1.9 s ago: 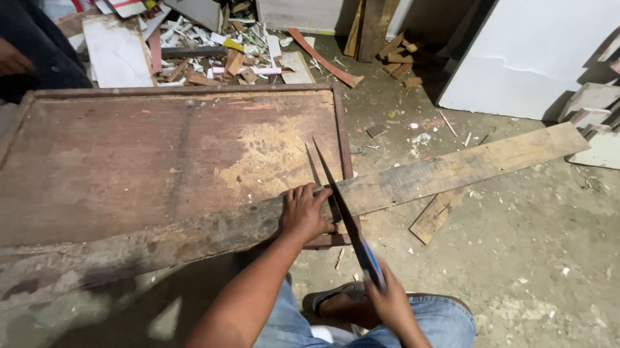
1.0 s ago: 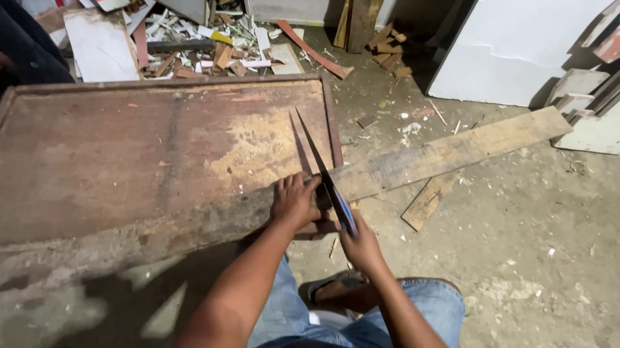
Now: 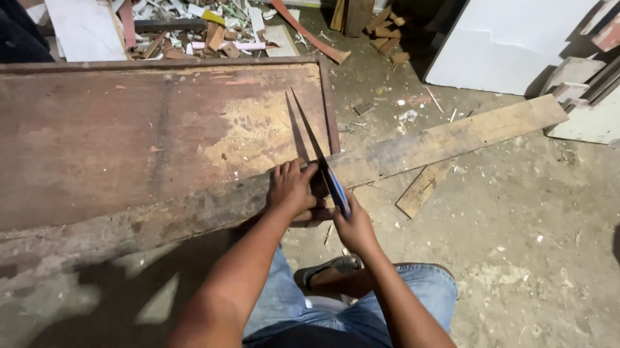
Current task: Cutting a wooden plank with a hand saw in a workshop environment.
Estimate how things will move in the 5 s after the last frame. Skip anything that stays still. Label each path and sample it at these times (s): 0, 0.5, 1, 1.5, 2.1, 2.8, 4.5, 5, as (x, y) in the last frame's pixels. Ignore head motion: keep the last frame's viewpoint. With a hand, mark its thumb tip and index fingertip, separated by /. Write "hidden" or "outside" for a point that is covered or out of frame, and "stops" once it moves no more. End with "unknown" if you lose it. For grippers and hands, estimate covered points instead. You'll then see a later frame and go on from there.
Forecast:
hand saw with blue handle: (324, 164) (346, 221) (337, 198) (329, 173) (323, 158) (323, 157) (343, 199) (339, 192)
long weathered wooden plank: (305, 181) (307, 179) (308, 180) (308, 178) (310, 177) (309, 176) (318, 182) (318, 182)
left hand: (310, 192)/(317, 170) (324, 203)/(306, 157) (324, 203)/(310, 157) (317, 202)/(315, 165) (314, 201)/(308, 159) (315, 195)/(311, 162) unknown
right hand: (332, 207)/(337, 185) (365, 282)/(369, 258) (352, 250)/(357, 229) (339, 225)/(341, 205) (333, 203)/(335, 181) (335, 201)/(337, 179) (361, 256)/(365, 231) (357, 243)/(357, 225)

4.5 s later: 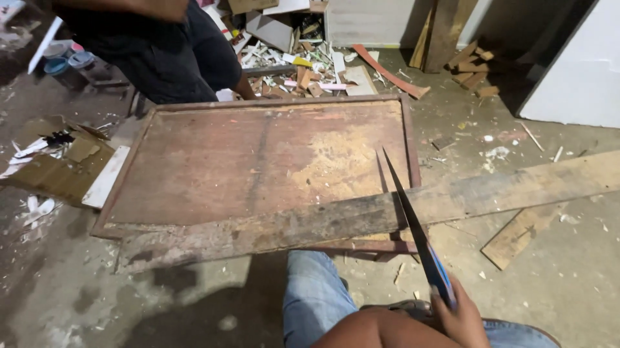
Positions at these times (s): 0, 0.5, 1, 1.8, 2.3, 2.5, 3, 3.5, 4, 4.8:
hand saw with blue handle: (417, 232) (413, 224) (428, 259) (423, 248) (415, 202) (420, 223) (421, 229) (433, 228) (414, 234) (405, 210)
right hand: (435, 295)/(440, 269) (431, 280)/(431, 262) (441, 295)/(446, 276) (441, 313)/(448, 286) (431, 256)/(432, 234) (436, 283)/(441, 259) (438, 288)/(444, 265) (445, 287)/(450, 267) (429, 297)/(435, 271) (414, 267)/(422, 241)

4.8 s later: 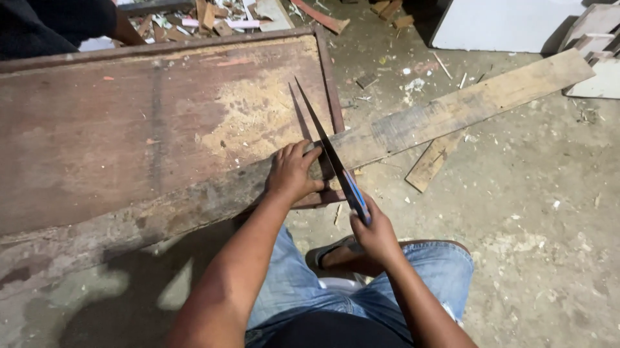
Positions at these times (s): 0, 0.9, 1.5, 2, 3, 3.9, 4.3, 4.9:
hand saw with blue handle: (334, 159) (337, 168) (323, 135) (361, 219) (345, 181) (336, 162) (337, 168) (325, 136)
left hand: (322, 187)/(319, 152) (324, 186)/(317, 147) (323, 185)/(310, 139) (330, 187)/(309, 141) stops
right hand: (348, 216)/(353, 189) (356, 226)/(360, 204) (342, 185)/(341, 161) (387, 284)/(386, 251) (363, 239)/(368, 213) (356, 220)/(359, 197) (360, 227)/(361, 203) (339, 186)/(343, 167)

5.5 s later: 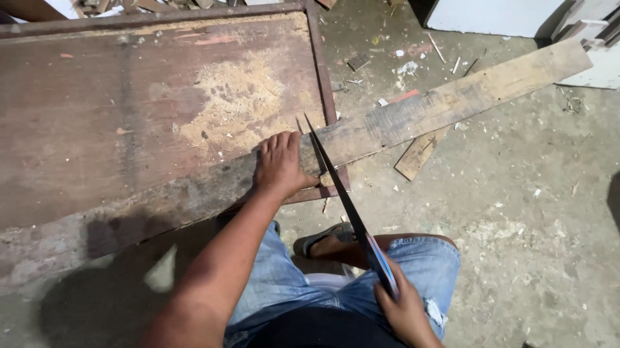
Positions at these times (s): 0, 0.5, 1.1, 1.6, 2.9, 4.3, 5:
hand saw with blue handle: (351, 213) (324, 151) (315, 129) (353, 221) (315, 139) (335, 190) (351, 220)
left hand: (316, 183)/(298, 138) (312, 185)/(305, 140) (309, 180)/(308, 140) (318, 184)/(314, 140) stops
right hand: (371, 279)/(375, 250) (339, 209)/(344, 182) (333, 185)/(334, 160) (373, 288)/(377, 256) (336, 192)/(335, 166) (354, 253)/(357, 226) (374, 289)/(375, 260)

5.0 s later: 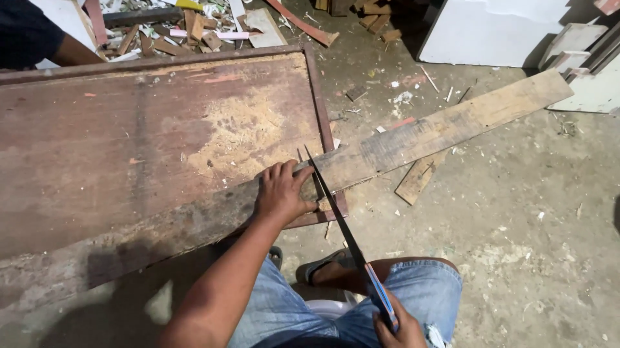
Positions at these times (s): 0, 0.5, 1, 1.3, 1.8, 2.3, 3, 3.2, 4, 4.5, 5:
hand saw with blue handle: (350, 242) (321, 178) (329, 200) (319, 172) (333, 204) (340, 217) (316, 165) (345, 230) (338, 218) (314, 157) (351, 244)
right hand: (374, 313)/(375, 282) (336, 231)/(340, 209) (346, 259)/(350, 235) (335, 224)/(336, 208) (353, 267)/(353, 246) (362, 283)/(363, 258) (330, 216)/(334, 197) (362, 293)/(366, 267) (361, 286)/(361, 258) (333, 212)/(331, 194) (375, 317)/(376, 287)

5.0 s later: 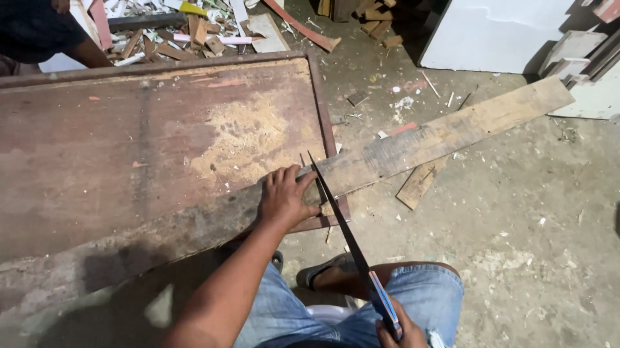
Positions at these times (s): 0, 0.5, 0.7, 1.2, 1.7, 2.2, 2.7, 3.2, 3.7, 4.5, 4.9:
hand saw with blue handle: (354, 246) (341, 168) (387, 215) (408, 217) (410, 220) (371, 222) (339, 210) (355, 251) (329, 195) (338, 208) (332, 195)
left hand: (319, 209)/(315, 171) (316, 212)/(306, 168) (312, 216)/(297, 165) (297, 206)/(292, 172) (296, 217)/(286, 170) (299, 214)/(294, 166) (314, 210)/(313, 172) (315, 209)/(317, 176) stops
right hand: (378, 320)/(379, 289) (343, 226)/(353, 205) (379, 286)/(392, 264) (393, 289)/(409, 269) (395, 300)/(412, 280) (378, 284)/(390, 256) (364, 276)/(369, 248) (379, 322)/(383, 290) (353, 256)/(352, 225) (361, 270)/(359, 237) (354, 258)/(354, 224)

